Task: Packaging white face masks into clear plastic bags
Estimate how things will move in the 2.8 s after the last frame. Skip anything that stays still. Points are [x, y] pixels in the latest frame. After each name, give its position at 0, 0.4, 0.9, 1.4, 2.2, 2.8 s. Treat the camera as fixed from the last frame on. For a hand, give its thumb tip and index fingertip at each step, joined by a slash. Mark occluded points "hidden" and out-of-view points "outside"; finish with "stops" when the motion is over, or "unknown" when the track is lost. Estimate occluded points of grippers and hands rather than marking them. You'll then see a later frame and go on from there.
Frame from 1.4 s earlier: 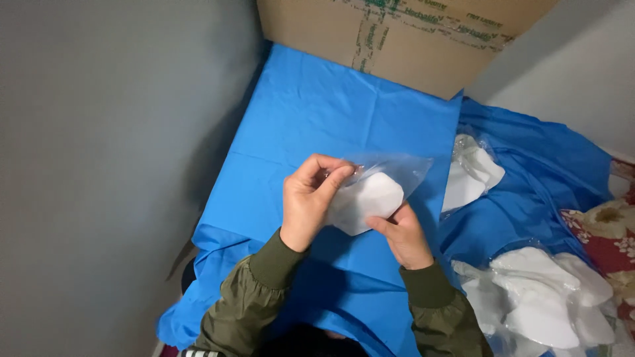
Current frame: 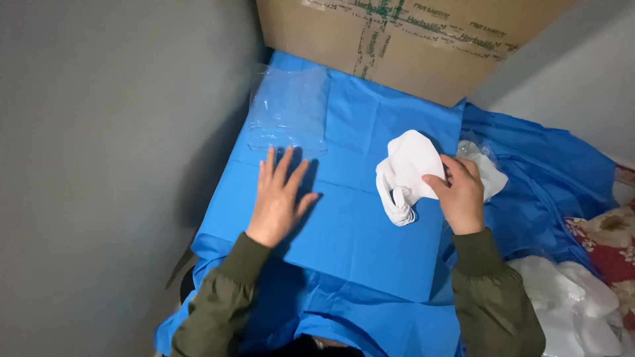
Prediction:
single white face mask: hidden hidden hidden [394, 181] [341, 192] [343, 193]
left hand: [318, 194]/[308, 162] [323, 214]/[325, 194] [324, 213]/[324, 197] [325, 208]/[315, 174] [292, 192]/[300, 189] [306, 199]/[299, 180]
right hand: [424, 173]/[443, 157] [430, 171]/[448, 152] [432, 171]/[447, 152] [428, 189]/[429, 183] [371, 208]/[360, 196] [430, 174]/[460, 148]

